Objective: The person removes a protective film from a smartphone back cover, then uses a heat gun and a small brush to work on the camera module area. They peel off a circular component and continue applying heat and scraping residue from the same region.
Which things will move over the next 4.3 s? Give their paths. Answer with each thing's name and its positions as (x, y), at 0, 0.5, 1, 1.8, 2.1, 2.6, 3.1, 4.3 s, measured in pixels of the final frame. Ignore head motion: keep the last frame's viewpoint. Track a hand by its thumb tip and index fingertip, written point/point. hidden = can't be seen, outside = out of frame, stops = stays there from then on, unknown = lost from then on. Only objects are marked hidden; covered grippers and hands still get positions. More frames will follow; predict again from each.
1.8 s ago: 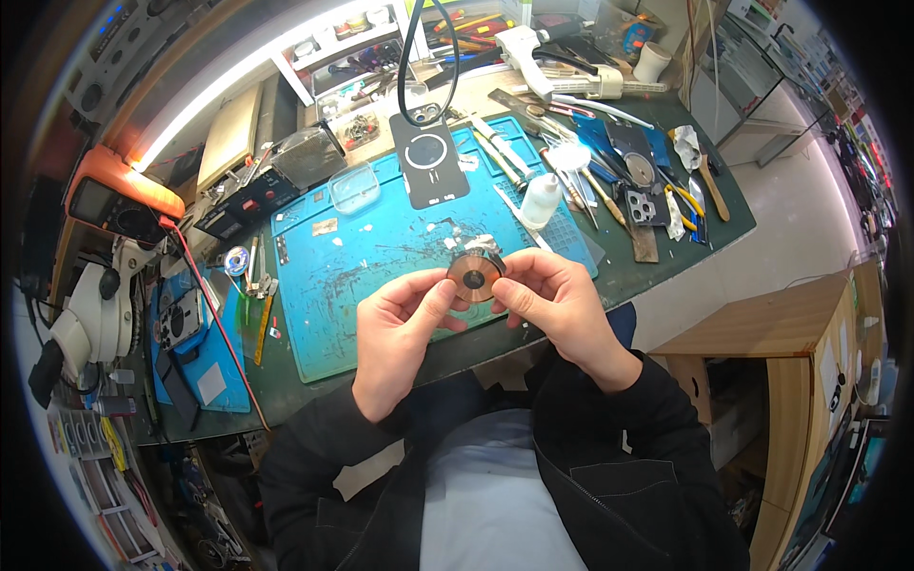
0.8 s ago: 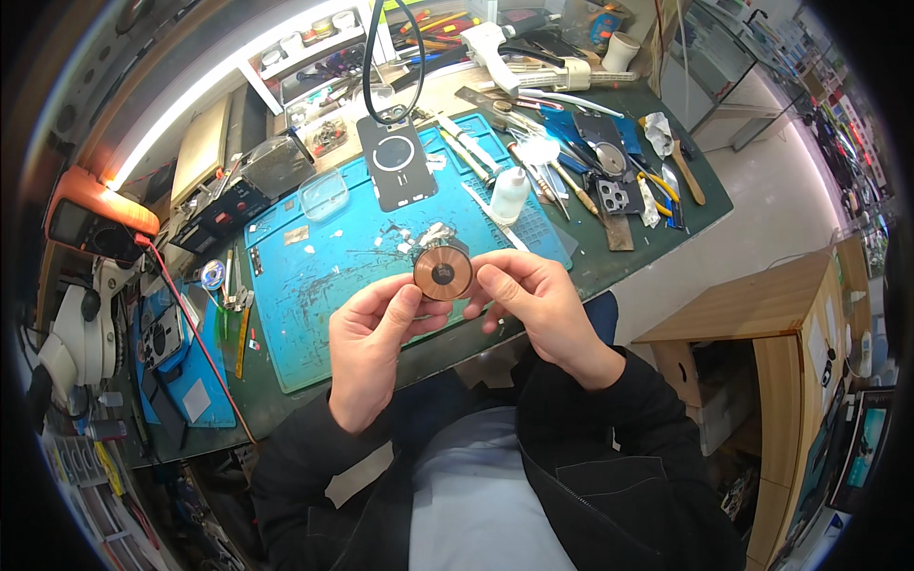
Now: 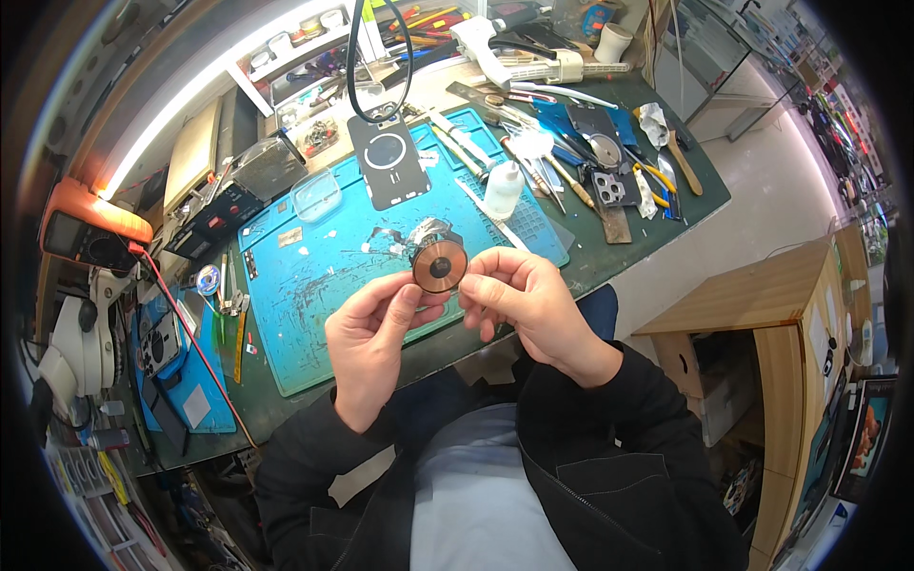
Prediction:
round copper charging coil with black flex cable: (440, 264) (443, 266) (445, 269) (448, 270) (448, 272) (449, 284) (442, 289) (318, 309)
small white plastic squeeze bottle: (503, 190) (503, 190) (503, 190) (503, 190) (503, 190) (503, 190) (503, 190) (470, 97)
left hand: (410, 291)/(420, 272) (411, 287)/(426, 271) (414, 289)/(428, 272) (414, 290)/(429, 275) (416, 291)/(429, 275) (420, 292)/(428, 287) (437, 314)/(446, 309) (310, 329)/(318, 328)
right hand: (466, 280)/(459, 282) (477, 263)/(465, 262) (473, 270)/(467, 270) (484, 264)/(467, 269) (482, 266)/(469, 269) (479, 275)/(470, 280) (470, 280)/(464, 286) (467, 136)/(473, 117)

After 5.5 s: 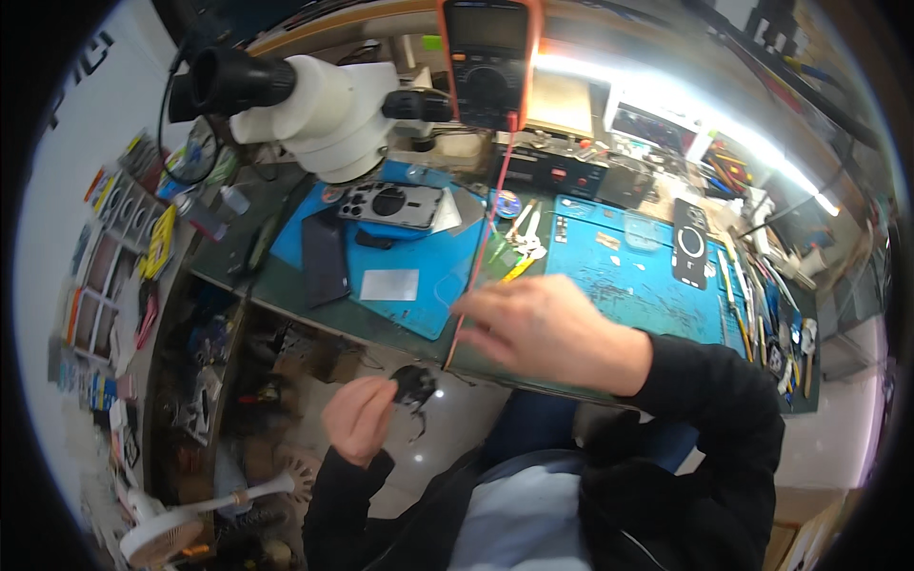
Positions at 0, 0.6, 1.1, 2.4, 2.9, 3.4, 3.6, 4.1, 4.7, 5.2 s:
round copper charging coil with black flex cable: (413, 387) (461, 367) (503, 372) (683, 377) (717, 333) (725, 326) (697, 325) (656, 308) (646, 334) (640, 339)
dark gray smartphone back cover: (690, 244) (686, 244) (682, 240) (684, 333) (653, 340) (637, 335) (643, 343) stops
left hand: (384, 391)/(393, 382) (432, 360)/(444, 359) (467, 358)/(489, 359) (664, 378)/(685, 378) (630, 401)/(636, 333) (592, 356)/(631, 299) (632, 327)/(634, 263) (655, 318)/(643, 274) (643, 326)/(642, 294) (635, 332)/(640, 312)
right hand: (471, 341)/(482, 324) (678, 231)/(716, 218) (682, 214)/(703, 201) (688, 367)/(663, 352) (723, 327)/(713, 316) (730, 314)/(719, 302) (701, 314)/(687, 302) (672, 308)/(661, 287) (700, 330)/(697, 295) (709, 370)/(717, 354)

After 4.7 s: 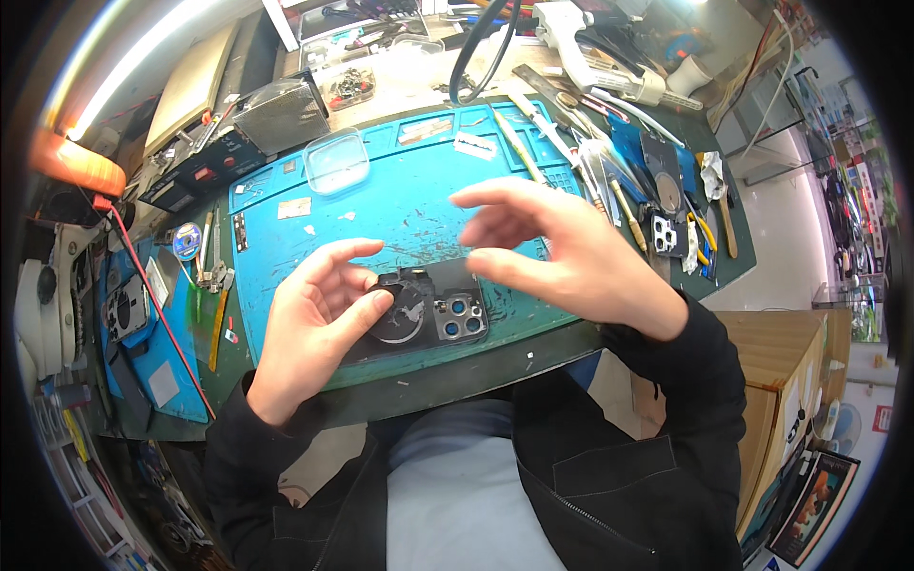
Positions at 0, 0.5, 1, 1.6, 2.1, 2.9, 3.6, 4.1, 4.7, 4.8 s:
round copper charging coil with black flex cable: (401, 303) (400, 309) (399, 313) (400, 322) (401, 324) (406, 327) (408, 317) stops
left hand: (386, 299)/(378, 247) (386, 306)/(388, 270) (384, 311)/(385, 280) (389, 323)/(386, 293) (390, 326)/(388, 297) (394, 329)/(392, 298) (395, 319)/(395, 287) (393, 317)/(390, 281) (387, 315)/(390, 285) (386, 314)/(389, 286)
right hand: (479, 270)/(459, 211) (542, 300)/(537, 281) (524, 322)/(511, 300) (488, 358)/(483, 310) (490, 350)/(484, 304) (491, 352)/(484, 305) (487, 356)/(486, 306) (488, 352)/(484, 306) (497, 327)/(480, 294) (497, 323)/(477, 294)

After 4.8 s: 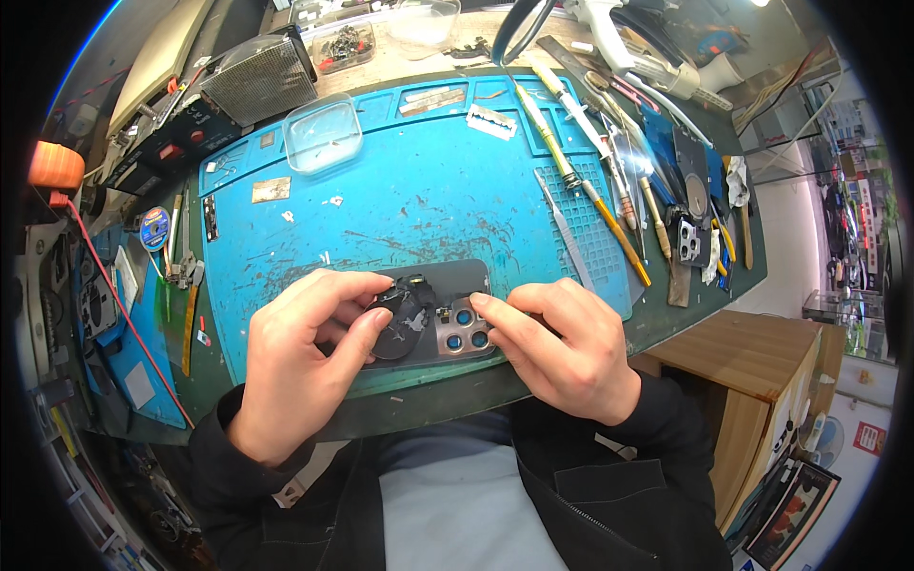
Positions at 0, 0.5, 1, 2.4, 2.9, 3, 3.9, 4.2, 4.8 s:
left hand: (377, 317)/(382, 285) (379, 308)/(383, 275) (375, 302)/(383, 272) (373, 314)/(377, 280) (370, 320)/(372, 286) (369, 322)/(371, 287) (419, 369)/(432, 323) (418, 367)/(430, 322) (411, 367)/(411, 309)
right hand: (505, 330)/(486, 299) (507, 315)/(485, 287) (489, 338)/(476, 301) (462, 394)/(461, 303) (505, 329)/(481, 290) (503, 330)/(480, 289) (484, 352)/(476, 292) (485, 352)/(476, 294) (492, 340)/(483, 287)

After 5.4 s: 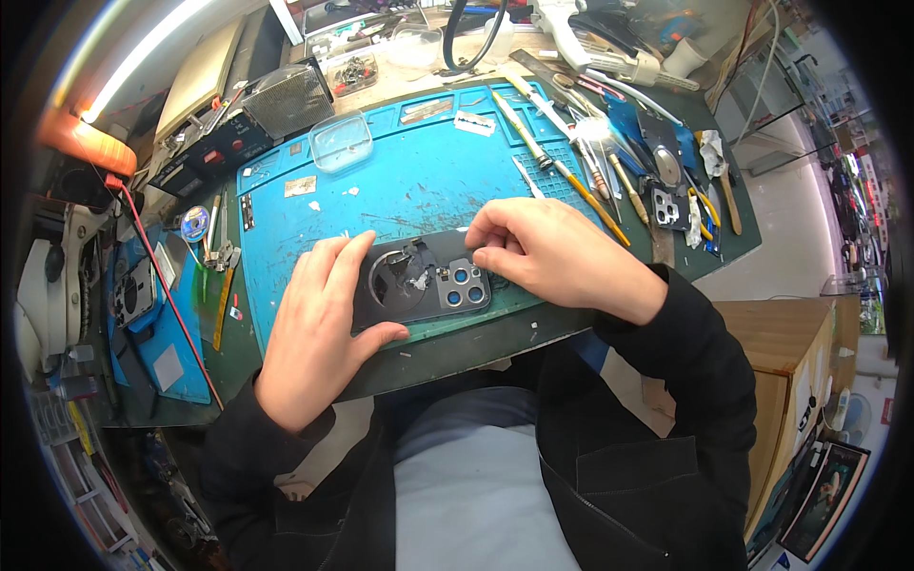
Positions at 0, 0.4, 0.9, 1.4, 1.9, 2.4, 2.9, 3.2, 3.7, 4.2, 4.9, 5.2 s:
round copper charging coil with black flex cable: (404, 276) (404, 276) (404, 276) (404, 276) (404, 276) (404, 276) (404, 276) (404, 276) (404, 276) (404, 276) (389, 264) (254, 274)
left hand: (393, 335)/(372, 236) (396, 329)/(373, 224) (395, 327)/(379, 221) (392, 328)/(380, 220) (390, 327)/(382, 218) (392, 326)/(380, 222) (399, 320)/(383, 219) (394, 317)/(382, 218) (394, 317)/(381, 215) (396, 320)/(382, 228) (386, 281)/(379, 267) (253, 280)/(249, 270)
right hand: (482, 259)/(481, 249) (479, 261)/(487, 259) (474, 260)/(491, 260) (469, 259)/(486, 255) (474, 261)/(493, 256) (475, 250)/(494, 253) (472, 262)/(499, 264) (471, 260)/(503, 267) (471, 259)/(501, 266) (467, 254)/(490, 259) (468, 266)/(481, 233) (445, 318)/(408, 226)

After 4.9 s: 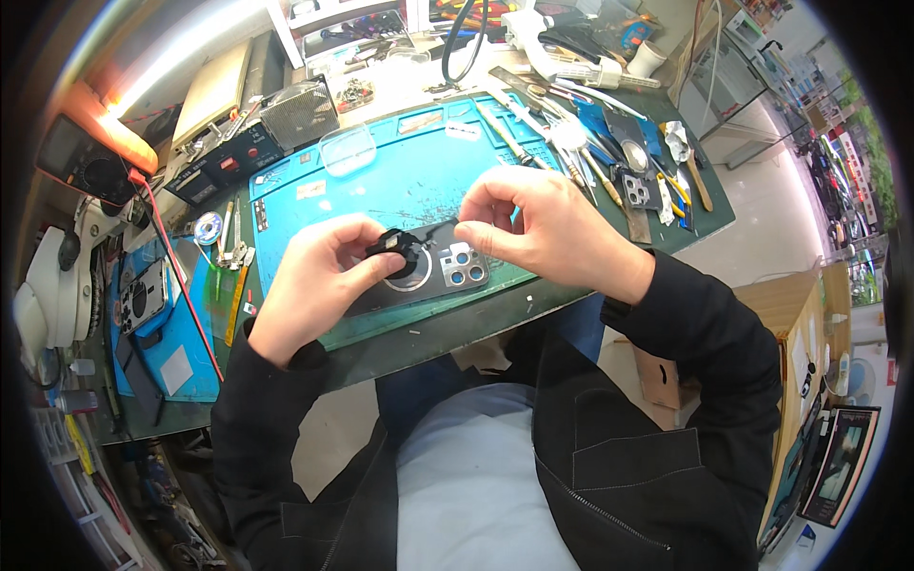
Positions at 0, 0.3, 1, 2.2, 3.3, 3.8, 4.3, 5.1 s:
round copper charging coil with black flex cable: (396, 253) (271, 264) (337, 315) (324, 295) (350, 271) (355, 274) (366, 266) (382, 258)
dark gray smartphone back cover: (411, 268) (402, 269) (444, 196) stops
left hand: (393, 268)/(386, 257) (270, 271)/(267, 260) (313, 329)/(330, 299) (341, 336)/(351, 310) (304, 313)/(323, 286) (332, 319)/(316, 292) (341, 299)/(336, 288) (385, 339)/(361, 296)
right hand: (467, 245)/(475, 219) (447, 302)/(411, 218) (481, 232)/(468, 151) (419, 321)/(390, 298) (534, 278)/(521, 259) (515, 283)/(495, 265) (523, 282)/(504, 263) (586, 197)/(564, 175)

